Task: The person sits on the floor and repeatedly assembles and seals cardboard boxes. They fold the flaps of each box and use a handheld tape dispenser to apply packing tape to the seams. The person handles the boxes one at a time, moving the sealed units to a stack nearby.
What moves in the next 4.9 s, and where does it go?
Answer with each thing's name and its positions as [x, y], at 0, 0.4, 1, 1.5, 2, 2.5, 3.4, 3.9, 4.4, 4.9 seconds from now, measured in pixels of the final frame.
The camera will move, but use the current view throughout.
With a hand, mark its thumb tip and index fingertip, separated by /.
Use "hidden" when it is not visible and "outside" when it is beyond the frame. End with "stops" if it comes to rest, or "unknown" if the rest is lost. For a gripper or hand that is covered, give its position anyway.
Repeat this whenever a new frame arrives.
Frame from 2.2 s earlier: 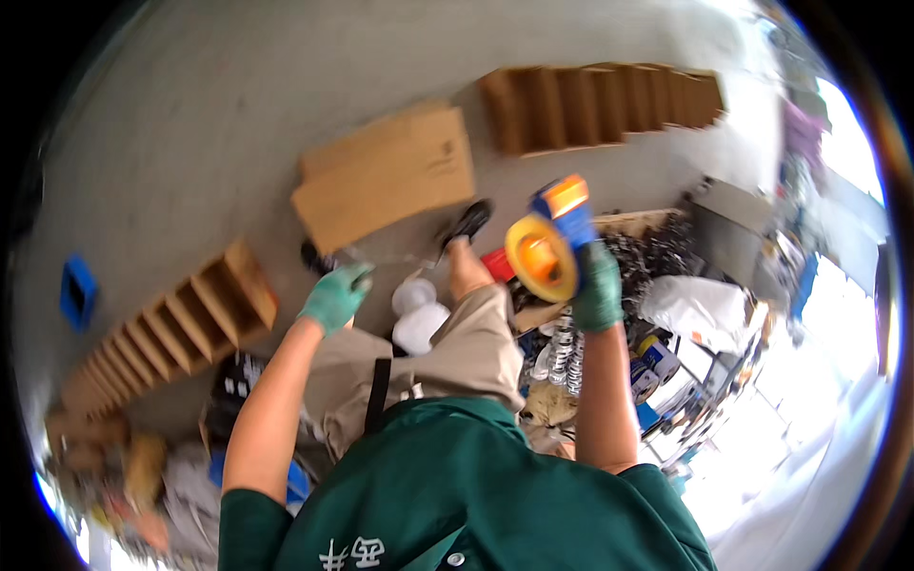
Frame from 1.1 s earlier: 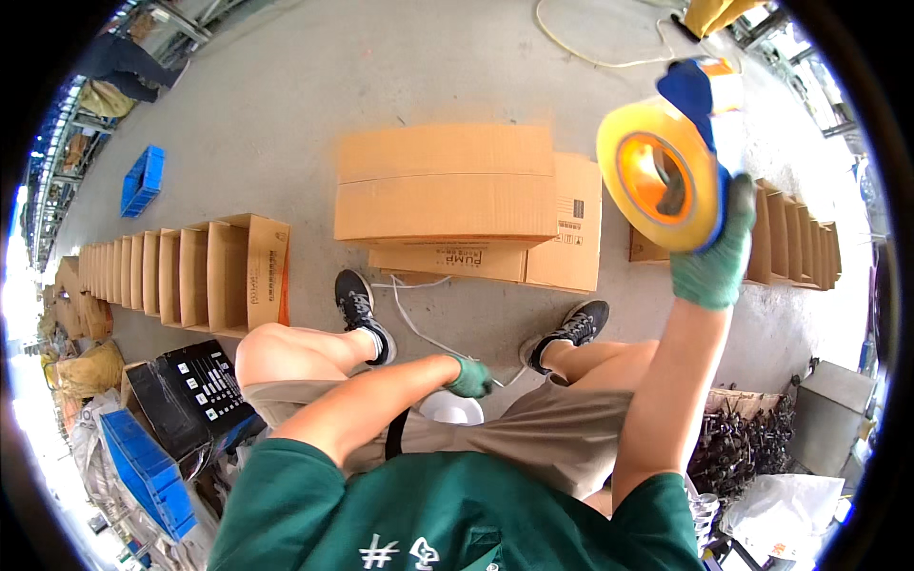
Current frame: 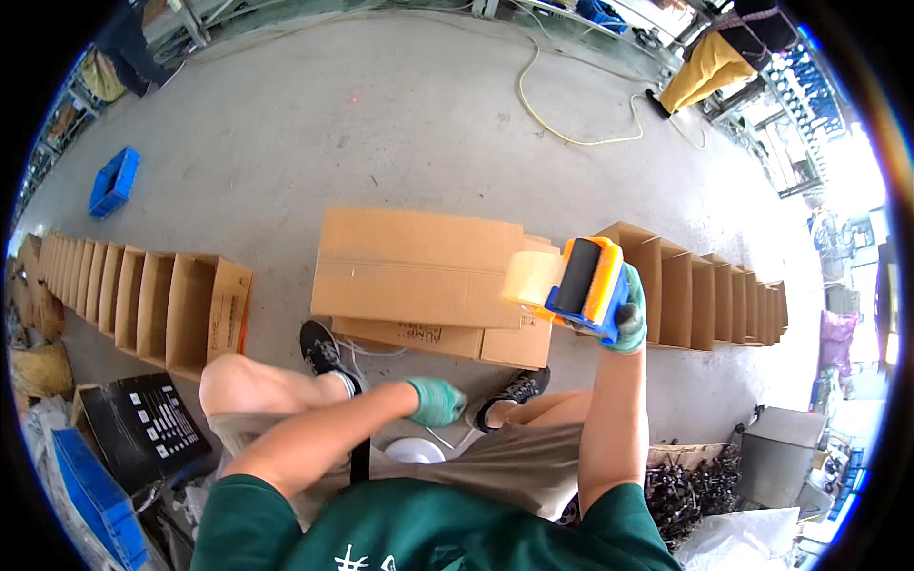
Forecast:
blue and orange tape dispenser: [574, 285] [560, 342] [588, 350] [547, 343] [493, 307] [536, 269] [416, 501] [498, 408] [541, 276] [540, 272]
left hand: [456, 413]/[453, 415] [405, 384]/[425, 352] [548, 422]/[572, 352] [494, 336]/[514, 313] [329, 269]/[329, 272] [279, 241]/[288, 243] [149, 289]/[170, 283] [199, 299]/[209, 302] [288, 245]/[289, 256] [307, 263]/[303, 263]
right hand: [633, 321]/[580, 252] [622, 388]/[564, 298] [637, 364]/[580, 288] [580, 374]/[558, 326] [516, 328]/[527, 301] [550, 258]/[564, 253] [471, 466]/[399, 476] [523, 439]/[523, 405] [553, 276]/[563, 270] [545, 272]/[557, 267]

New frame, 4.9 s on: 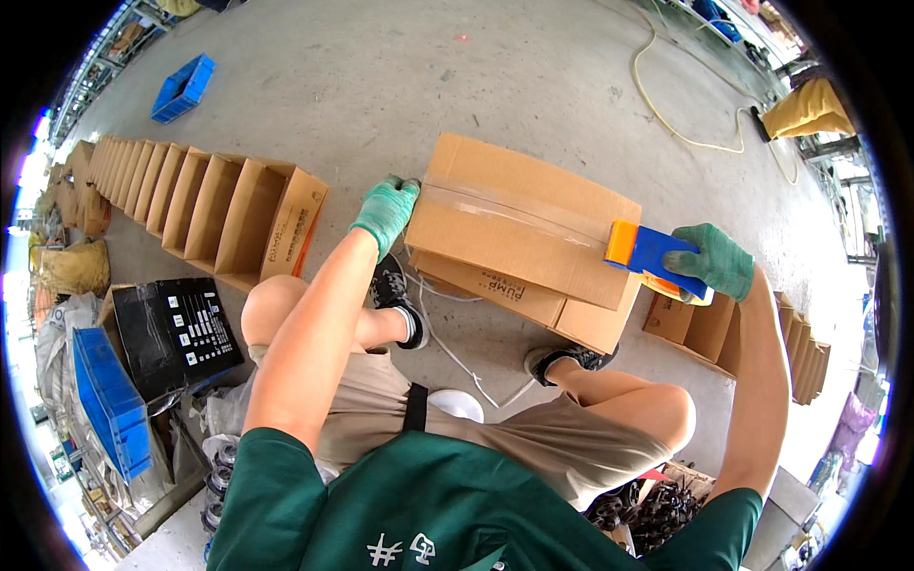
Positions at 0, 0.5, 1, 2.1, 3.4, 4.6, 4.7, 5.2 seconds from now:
blue and orange tape dispenser: [658, 261] [667, 260] [724, 284] [680, 278] [609, 254] hidden hidden hidden
brown cardboard box: [523, 220] [543, 225] [548, 228] hidden [549, 231] [640, 172] [630, 145] [704, 218]
left hand: [411, 186]/[405, 185] [496, 268]/[516, 177] [483, 269]/[511, 180] unknown
right hand: [666, 263]/[673, 262] [672, 263]/[682, 259] [734, 300]/[733, 284] [686, 298]/[697, 283] [605, 254]/[605, 248] [668, 295]/[655, 276] [643, 283]/[631, 274] [611, 305]/[618, 238]

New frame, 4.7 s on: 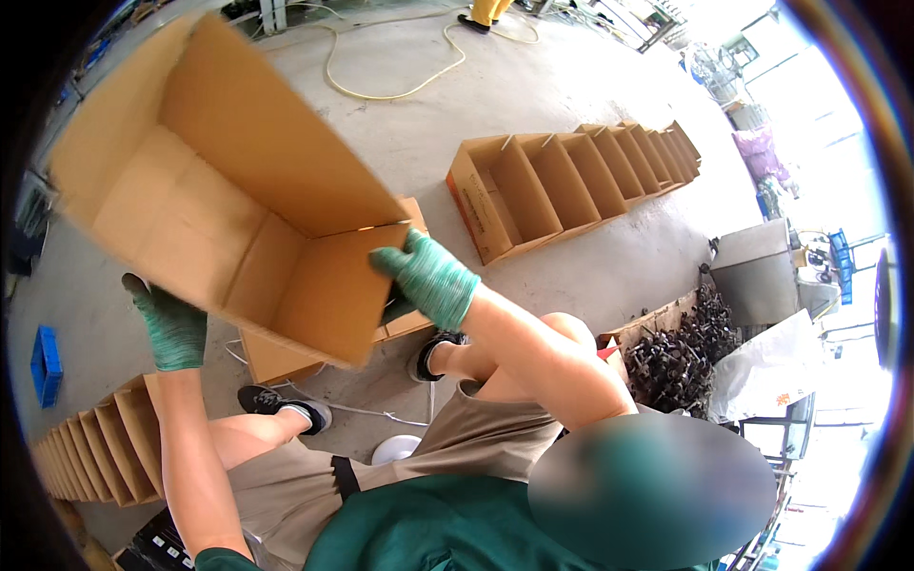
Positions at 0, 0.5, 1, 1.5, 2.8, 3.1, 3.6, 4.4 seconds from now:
blue and orange tape dispenser: hidden hidden [388, 251] [388, 251] [387, 252] [388, 253] [402, 262] hidden
brown cardboard box: [236, 193] [321, 167] [460, 167] [470, 192] [512, 174] stops
brown cardboard box: [307, 357] [307, 357] [307, 357] [307, 357] [307, 357] [246, 298] [225, 277] [190, 364]
left hand: [128, 285]/[160, 237] [210, 247]/[228, 223] [264, 265]/[266, 244] [257, 269]/[253, 252] [238, 339]/[228, 328] [249, 328]/[241, 321] [151, 321]/[145, 312] [113, 324]/[105, 332]
right hand: [371, 254]/[372, 254] [291, 316]/[280, 259] [469, 176]/[464, 167] [473, 203]/[479, 196] [398, 278]/[368, 261] [402, 280]/[369, 259] [383, 251]/[387, 255] [331, 284]/[294, 260]

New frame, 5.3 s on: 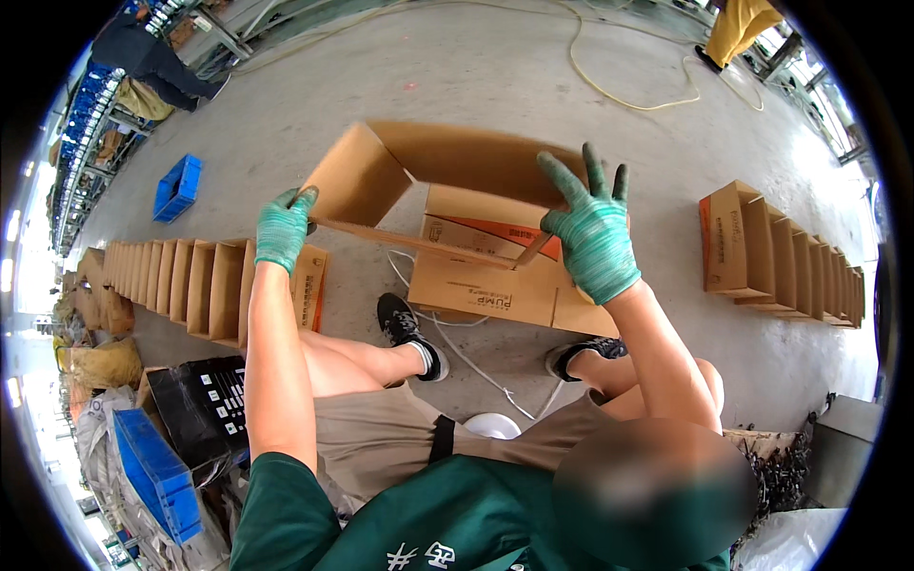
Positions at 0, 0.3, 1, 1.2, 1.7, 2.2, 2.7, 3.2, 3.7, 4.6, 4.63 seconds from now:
blue and orange tape dispenser: hidden [602, 271] [602, 271] [602, 271] [602, 271] [612, 258] [522, 145] [480, 188] [481, 189] [467, 196] [472, 196]
brown cardboard box: [436, 197] [477, 196] [483, 207] [490, 223] [497, 225] [501, 226] [499, 225] [480, 223] [480, 223] [494, 232] [494, 230]
left hand: [316, 190]/[316, 192] [380, 209]/[372, 178] [425, 218]/[388, 165] [433, 224]/[391, 173] [408, 206]/[394, 173] [408, 205]/[405, 177] [411, 208]/[407, 178] [440, 188]/[451, 214] [472, 194]/[487, 201] [395, 208]/[389, 196] [405, 203]/[402, 187]
right hand: [568, 228]/[556, 226] [561, 213]/[542, 194] [583, 153]/[585, 147] [577, 208]/[567, 183] [604, 208]/[602, 185] [576, 278]/[581, 267] [602, 149]/[582, 137] [567, 185]/[556, 179] [555, 188]/[547, 177] [519, 192]/[516, 177] [521, 192]/[518, 178]

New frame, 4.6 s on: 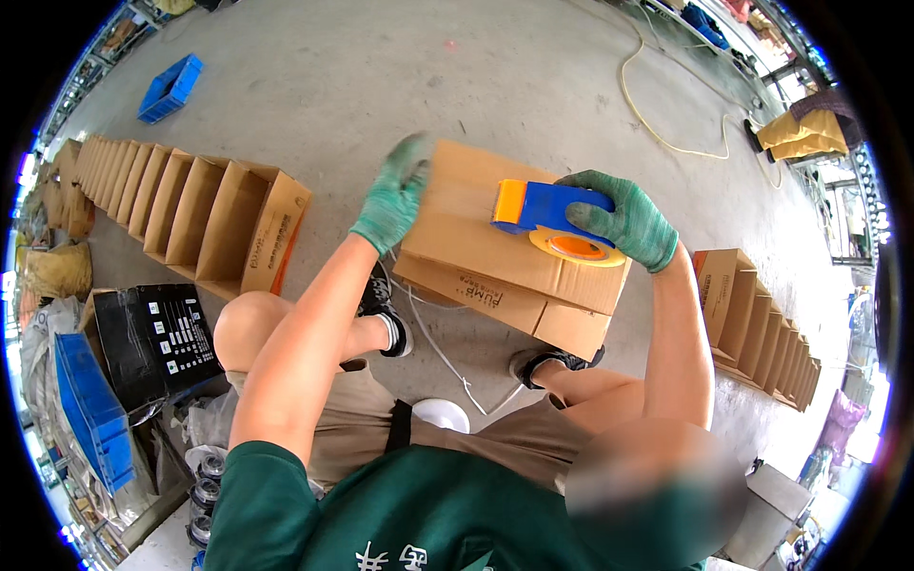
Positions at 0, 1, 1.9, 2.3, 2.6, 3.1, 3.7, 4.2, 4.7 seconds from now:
blue and orange tape dispenser: [557, 221] [670, 277] [629, 274] [610, 283] [624, 285] [624, 285] [624, 285] [604, 272] [597, 266]
brown cardboard box: [507, 228] [517, 228] [497, 231] [508, 230] [495, 221] [547, 162] [690, 282] stops
brown cardboard box: [503, 303] [503, 303] [503, 303] [503, 303] [503, 303] [503, 303] [503, 303] [503, 303] [517, 251]
left hand: [422, 171]/[421, 151] [454, 198]/[448, 157] [624, 273]/[615, 256] [463, 208]/[439, 146] [420, 177]/[387, 159] [360, 118]/[387, 96] [470, 194]/[478, 175] [398, 210]/[395, 187] [415, 217]/[410, 200]
right hand: [568, 211]/[562, 190] [662, 280]/[660, 260] [596, 276]/[596, 266] [610, 247]/[602, 242] [587, 256]/[585, 247] [712, 265]/[652, 240] [697, 337]/[694, 340] [581, 294]/[591, 257] [575, 295]/[568, 272]

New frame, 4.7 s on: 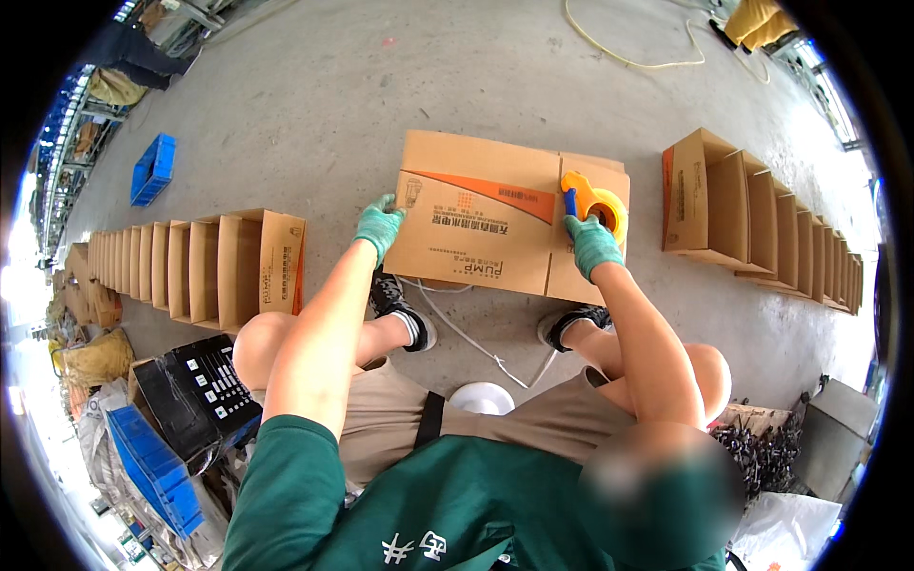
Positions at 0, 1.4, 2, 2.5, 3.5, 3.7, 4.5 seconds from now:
blue and orange tape dispenser: [594, 207] [586, 260] [586, 260] [586, 260] [586, 260] [586, 260] [604, 231]
brown cardboard box: [507, 214] [354, 147] [395, 188] [401, 169] [469, 195] stops
left hand: [401, 212]/[395, 197] [295, 195]/[295, 186] [290, 214]/[295, 192] [326, 214]/[324, 188] [395, 189]/[352, 141] [383, 179]/[358, 142] [380, 177]/[378, 145]
right hand: [583, 243]/[570, 221] [537, 185]/[514, 140] [554, 155]/[545, 97] [550, 166]/[527, 157] [563, 179]/[563, 156] [562, 186]/[562, 154] [567, 242]/[577, 224]

